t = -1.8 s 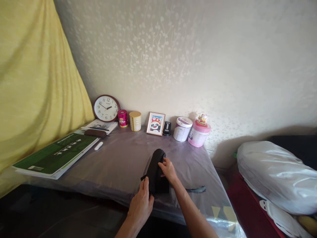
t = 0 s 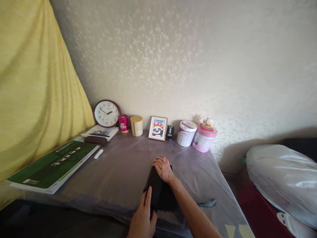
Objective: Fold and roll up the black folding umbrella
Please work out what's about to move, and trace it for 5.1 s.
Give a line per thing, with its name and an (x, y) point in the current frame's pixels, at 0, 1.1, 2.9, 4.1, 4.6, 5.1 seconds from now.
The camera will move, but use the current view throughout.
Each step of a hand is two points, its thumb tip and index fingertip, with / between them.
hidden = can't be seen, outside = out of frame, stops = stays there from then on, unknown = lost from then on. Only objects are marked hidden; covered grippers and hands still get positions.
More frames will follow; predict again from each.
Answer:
black folding umbrella: (158, 186) (158, 184) (158, 189) (160, 182) (170, 185) (174, 191)
left hand: (150, 210)/(150, 187) (150, 207)/(148, 187) (157, 222)/(152, 202) (167, 229)/(168, 227) unknown
right hand: (155, 164)/(152, 167) (168, 175)/(164, 169) (158, 171)/(168, 165) (166, 172)/(163, 168) (174, 176)/(180, 166) (178, 181)/(177, 173)

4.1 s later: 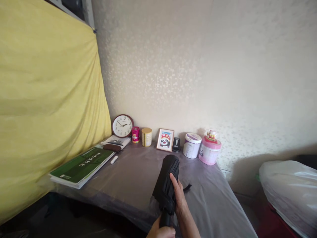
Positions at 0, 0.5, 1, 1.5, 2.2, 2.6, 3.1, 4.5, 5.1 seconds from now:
black folding umbrella: (167, 184) (176, 188) (179, 193) (180, 194) (180, 196) (179, 199) (179, 199) (176, 195) (174, 193)
right hand: (172, 175)/(169, 174) (179, 178)/(185, 173) (182, 182)/(182, 177) (184, 183)/(180, 181) (182, 184)/(185, 177) (183, 184)/(184, 178) (183, 184)/(182, 180) (175, 186)/(177, 184) (175, 187)/(182, 182)

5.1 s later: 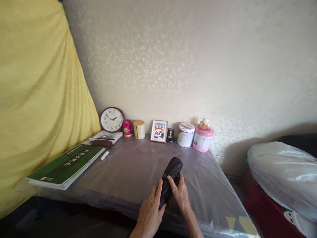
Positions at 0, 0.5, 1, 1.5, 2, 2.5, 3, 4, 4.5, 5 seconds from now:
black folding umbrella: (169, 182) (167, 182) (167, 180) (167, 182) (165, 183) (168, 182) (160, 180) (172, 174) (166, 177) (165, 177)
left hand: (161, 202)/(162, 180) (159, 204)/(165, 182) (160, 203)/(167, 185) (159, 207)/(160, 183) (154, 214)/(157, 185) (150, 214)/(158, 186) (140, 204)/(147, 179) (151, 197)/(151, 179) (150, 208)/(148, 204) (156, 206)/(157, 197)
right hand: (170, 177)/(177, 171) (171, 182)/(168, 180) (169, 177)/(169, 178) (167, 171)/(167, 170) (166, 177)/(159, 172) (189, 178)/(186, 176) (191, 184)/(188, 183) unknown

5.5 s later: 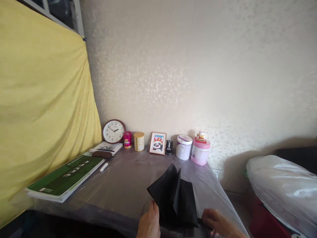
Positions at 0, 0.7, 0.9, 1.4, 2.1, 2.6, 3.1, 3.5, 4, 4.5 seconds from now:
black folding umbrella: (172, 197) (175, 200) (176, 201) (174, 202) (173, 199) (174, 199) (174, 199) (175, 202) (173, 200) (172, 199)
left hand: (156, 226)/(158, 200) (158, 230)/(161, 197) (158, 230)/(162, 200) (159, 224)/(164, 207) (162, 219)/(169, 202) (161, 218)/(168, 202) (160, 218)/(167, 202) (161, 231)/(166, 200) (161, 232)/(167, 201) (161, 228)/(164, 203)
right hand: (203, 217)/(204, 224) (178, 178)/(172, 176) (176, 174)/(172, 174) (164, 180)/(164, 183) (166, 179)/(165, 183) (169, 180)/(165, 181) (183, 175)/(182, 172) (195, 194)/(196, 196) (176, 182)/(176, 182) (167, 184)/(167, 180)

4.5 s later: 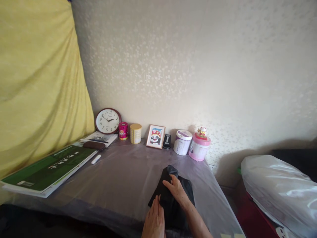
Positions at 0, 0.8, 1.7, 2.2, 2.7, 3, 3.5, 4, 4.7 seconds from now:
left hand: (157, 225)/(161, 199) (167, 224)/(167, 207) (153, 219)/(162, 198) (155, 222)/(162, 196) (158, 225)/(162, 196) (157, 227)/(161, 196) (159, 224)/(161, 202) (157, 222)/(156, 203) (161, 221)/(166, 202)
right hand: (165, 180)/(165, 176) (160, 186)/(156, 190) (165, 172)/(161, 177) (191, 182)/(190, 182) (188, 185)/(187, 187) (184, 178)/(181, 180) (167, 171)/(169, 168) (161, 178)/(160, 172) (163, 188)/(158, 187)

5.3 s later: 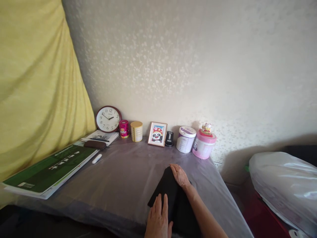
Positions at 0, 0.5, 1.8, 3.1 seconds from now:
left hand: (167, 222)/(165, 196) (160, 233)/(163, 195) (160, 237)/(162, 196) (163, 229)/(166, 196)
right hand: (172, 166)/(169, 166) (194, 181)/(191, 183) (183, 172)/(182, 180) (163, 185)/(159, 186)

